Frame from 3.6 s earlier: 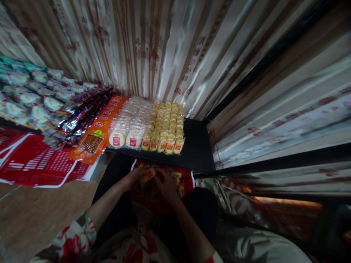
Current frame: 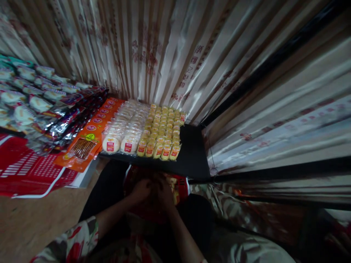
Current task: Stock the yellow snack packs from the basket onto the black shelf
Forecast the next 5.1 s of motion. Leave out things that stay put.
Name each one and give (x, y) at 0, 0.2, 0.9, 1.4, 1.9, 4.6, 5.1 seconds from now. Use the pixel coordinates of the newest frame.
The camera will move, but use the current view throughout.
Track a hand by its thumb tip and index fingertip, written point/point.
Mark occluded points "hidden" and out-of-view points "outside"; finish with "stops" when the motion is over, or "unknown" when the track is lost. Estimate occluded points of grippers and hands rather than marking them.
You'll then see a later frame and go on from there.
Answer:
yellow snack pack: hidden hidden hidden (149, 184) (169, 168) (183, 122) (183, 122)
right hand: (157, 183)/(155, 178) (158, 179)/(155, 174) (152, 184)/(147, 179) (152, 183)/(150, 182) (169, 176)/(170, 166) (168, 190)/(164, 183) (163, 179)/(159, 179)

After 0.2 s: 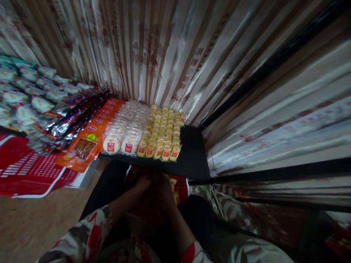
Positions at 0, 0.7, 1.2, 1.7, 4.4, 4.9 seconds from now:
yellow snack pack: hidden hidden (148, 185) (169, 168) (183, 123) (183, 123)
right hand: (158, 180)/(155, 174) (151, 185)/(146, 180) (152, 184)/(150, 182) (169, 177)/(170, 166) (168, 190)/(164, 183) (163, 179)/(159, 179)

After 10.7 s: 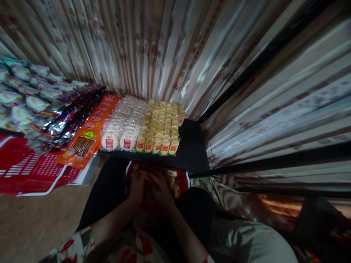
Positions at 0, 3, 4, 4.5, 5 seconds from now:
yellow snack pack: (147, 179) (183, 123) stops

